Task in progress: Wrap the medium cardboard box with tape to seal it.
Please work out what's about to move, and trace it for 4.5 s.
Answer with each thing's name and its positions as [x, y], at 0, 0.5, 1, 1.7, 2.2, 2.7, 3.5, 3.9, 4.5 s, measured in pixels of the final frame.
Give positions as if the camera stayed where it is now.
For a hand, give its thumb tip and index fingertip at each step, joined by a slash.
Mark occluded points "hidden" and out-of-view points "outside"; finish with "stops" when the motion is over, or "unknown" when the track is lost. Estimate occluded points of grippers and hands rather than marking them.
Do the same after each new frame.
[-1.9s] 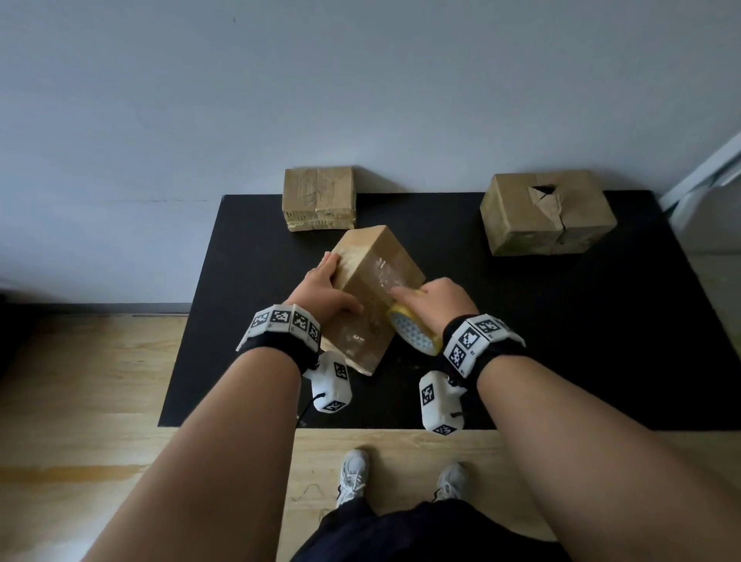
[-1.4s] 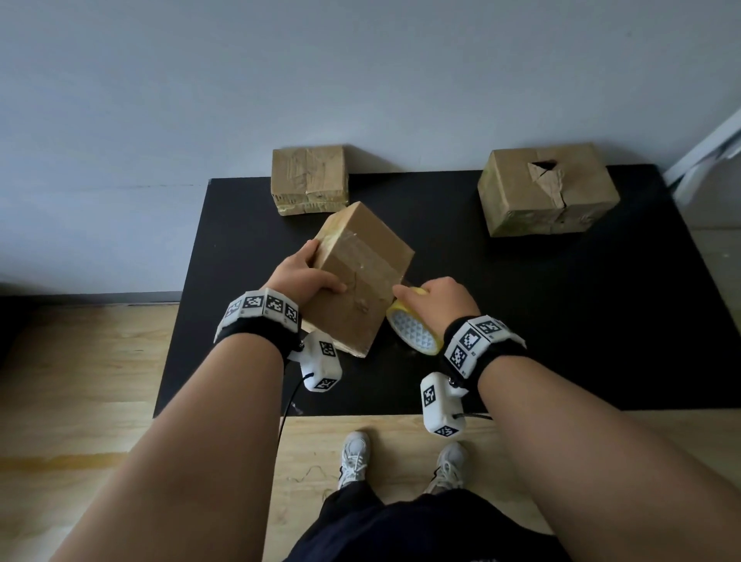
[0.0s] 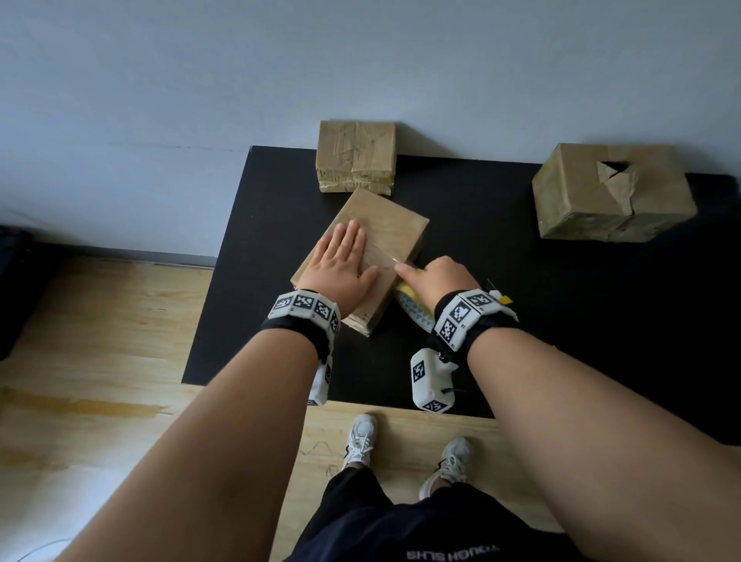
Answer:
medium cardboard box: [367, 255] [368, 255] [368, 258] [397, 263] [388, 259] [399, 256] [372, 246] [365, 241] [383, 246]
yellow tape roll: [415, 306] [419, 308] [420, 308] [440, 272] [421, 263] [449, 305] [406, 297] [399, 294] [418, 274]
left hand: [376, 264]/[360, 227] [376, 271]/[381, 241] [396, 286]/[390, 243] [402, 281]/[373, 238] [393, 289]/[379, 225] [381, 281]/[371, 219] [349, 257]/[341, 206] [371, 277]/[356, 234] [382, 290]/[366, 231]
right hand: [397, 265]/[426, 288] [400, 268]/[426, 291] [411, 267]/[427, 292] [423, 222]/[452, 254] [401, 226]/[418, 259] [432, 261]/[453, 296] [393, 260]/[411, 285] [385, 254]/[405, 274] [404, 242]/[430, 267]

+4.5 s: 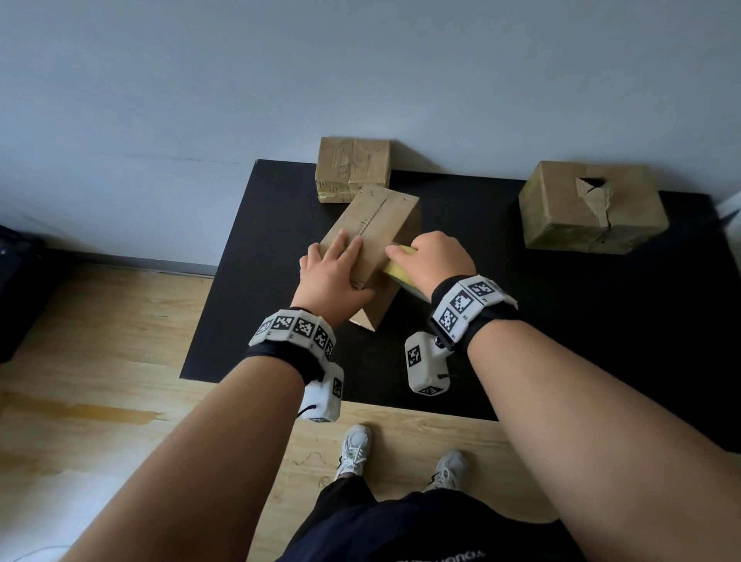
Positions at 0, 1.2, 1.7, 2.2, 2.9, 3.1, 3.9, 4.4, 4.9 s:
medium cardboard box: [373, 249] [384, 251] [400, 260] [385, 259] [387, 260] [385, 263] [371, 256] [368, 249] [369, 250]
yellow tape roll: [404, 275] [438, 312] [442, 326] [420, 310] [414, 318] [415, 318] [405, 275] [415, 298] [414, 314]
left hand: [372, 289]/[358, 235] [354, 264]/[344, 225] [368, 274]/[363, 234] [346, 272]/[331, 242] [372, 288]/[374, 254] [378, 292]/[374, 255] [374, 301]/[358, 241] [350, 288]/[340, 240] [346, 274]/[333, 235]
right hand: [392, 245]/[416, 268] [415, 280]/[444, 302] [420, 295]/[444, 319] [400, 283]/[425, 299] [395, 284]/[423, 302] [394, 284]/[419, 303] [376, 233]/[395, 257] [381, 266]/[411, 275] [383, 279]/[415, 299]

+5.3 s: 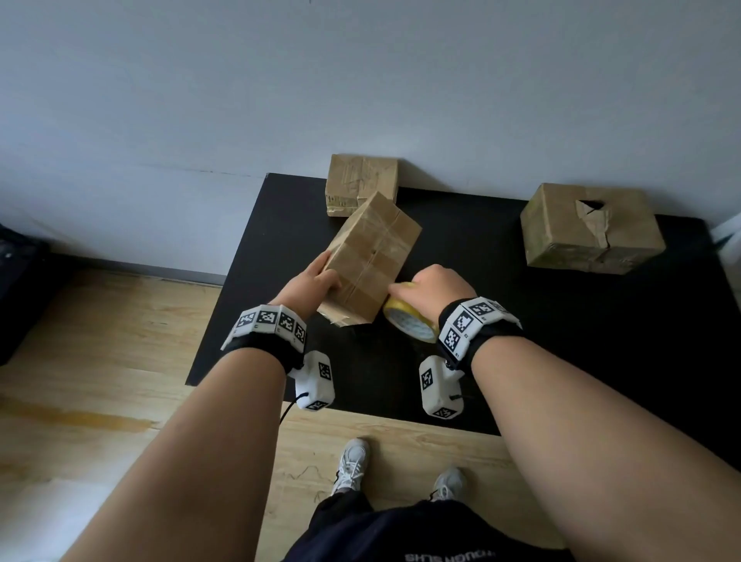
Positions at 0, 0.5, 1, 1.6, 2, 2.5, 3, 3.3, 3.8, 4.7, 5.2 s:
medium cardboard box: [368, 258] [357, 255] [371, 267] [387, 278] [387, 277] [378, 281] [367, 275] [366, 275] [366, 275] [359, 271] [352, 278]
yellow tape roll: [411, 317] [397, 319] [411, 326] [428, 334] [427, 332] [406, 311] [390, 315] [400, 325] [425, 337] [403, 334] [384, 337]
left hand: [338, 281]/[336, 253] [329, 280]/[336, 268] [337, 262]/[344, 266] [389, 306]/[374, 274] [404, 325]/[374, 272] [371, 311]/[354, 264] [345, 299]/[335, 260] [338, 292]/[328, 259] [336, 296]/[330, 261] [332, 296]/[326, 264] [303, 294]/[303, 262]
right hand: [389, 286]/[414, 307] [377, 289]/[400, 309] [388, 300]/[411, 317] [404, 303]/[428, 324] [403, 302]/[427, 322] [378, 283]/[407, 302] [370, 278]/[397, 303] [377, 284]/[406, 312] [394, 308]/[425, 327] [381, 299]/[412, 323] [363, 300]/[395, 324]

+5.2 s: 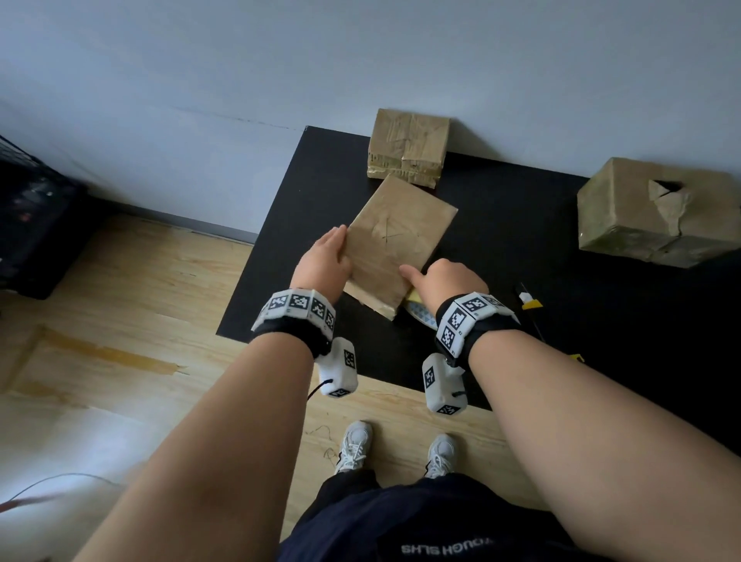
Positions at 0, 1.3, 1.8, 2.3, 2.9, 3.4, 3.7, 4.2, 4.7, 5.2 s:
medium cardboard box: [393, 243] [391, 244] [391, 248] [392, 248] [410, 250] stops
yellow tape roll: [421, 308] [433, 310] [433, 316] [435, 314] [481, 278] [495, 277] stops
yellow and black utility knife: [549, 328] [549, 328] [549, 328] [549, 328] [548, 327] [548, 327] [548, 327] [551, 294] [495, 306] [497, 310]
left hand: [341, 256]/[343, 223] [382, 285]/[399, 249] [396, 290]/[397, 257] [402, 288]/[406, 254] [434, 280]/[432, 248] [457, 277]/[457, 248] [457, 276]/[455, 252] [455, 275]/[456, 248] [441, 284]/[450, 250] [440, 285]/[451, 250]
right hand: [402, 268]/[433, 296] [425, 266]/[437, 297] [417, 288]/[435, 308] [428, 292]/[443, 307] [480, 264]/[473, 265] [536, 283]/[540, 266] [543, 333]/[559, 311] [548, 292]/[551, 294] [482, 307]/[477, 264] [498, 313]/[483, 269]

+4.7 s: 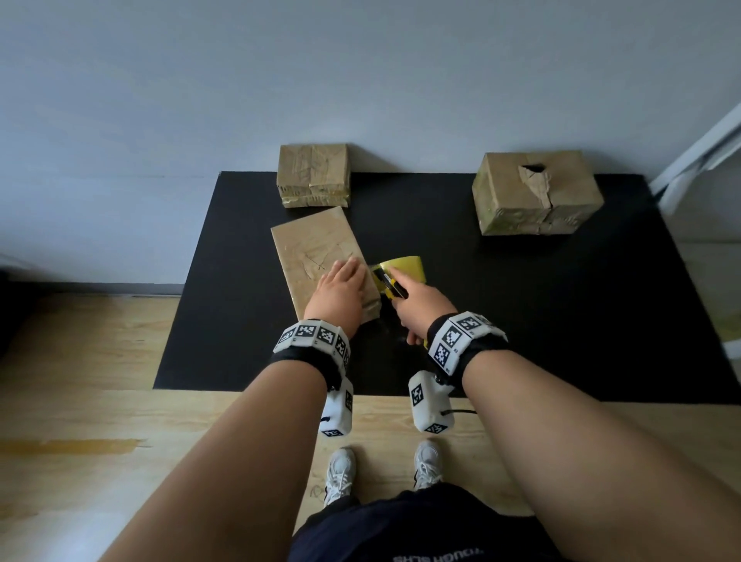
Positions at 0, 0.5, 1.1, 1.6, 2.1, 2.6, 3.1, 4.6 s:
medium cardboard box: [324, 265] [324, 266] [323, 266] [326, 264] [323, 270] [321, 271] [322, 272] [326, 289]
yellow tape roll: [404, 271] [404, 271] [404, 271] [404, 271] [396, 284] [409, 267] [459, 276] [465, 286]
yellow and black utility knife: [399, 297] [402, 300] [453, 282] [456, 308] [463, 323] stops
left hand: [358, 289]/[361, 258] [357, 290]/[361, 257] [365, 275]/[368, 268] [367, 274]/[337, 254] [370, 286]/[338, 260] [365, 279]/[327, 245] [364, 277]/[328, 248] [288, 274]/[256, 264]
right hand: [396, 302]/[386, 265] [410, 303]/[393, 268] [449, 280]/[454, 263] [442, 281]/[447, 271] [397, 280]/[386, 273] [414, 272]/[406, 264] [455, 285]/[453, 279] [365, 275]/[357, 246]

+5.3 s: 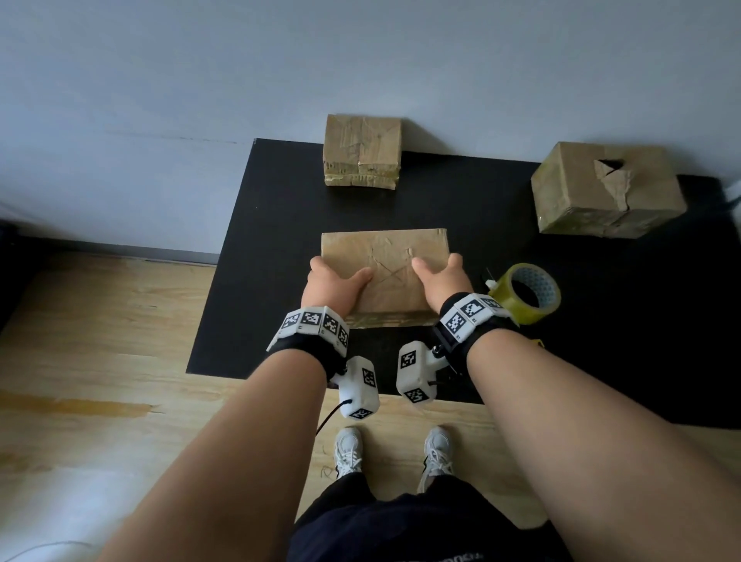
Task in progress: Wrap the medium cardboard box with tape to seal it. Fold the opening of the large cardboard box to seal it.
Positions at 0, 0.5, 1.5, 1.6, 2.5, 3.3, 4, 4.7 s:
medium cardboard box: [384, 276] [388, 276] [462, 166] [459, 166] [461, 153] stops
large cardboard box with torn opening: [607, 190] [607, 190] [607, 190] [607, 190] [606, 191] [585, 202] [581, 156] [379, 255]
left hand: [371, 268]/[326, 265] [373, 279]/[327, 267] [435, 178]/[421, 152] [425, 177]/[420, 152] [511, 165]/[519, 132] [581, 198]/[564, 197] [558, 146]/[546, 145] [328, 267]/[319, 267]
right hand: [420, 257]/[451, 256] [401, 277]/[454, 279] [497, 176]/[522, 168] [496, 179]/[517, 167] [584, 187]/[592, 167] [661, 212]/[673, 213] [671, 154]/[698, 166] [425, 259]/[445, 258]

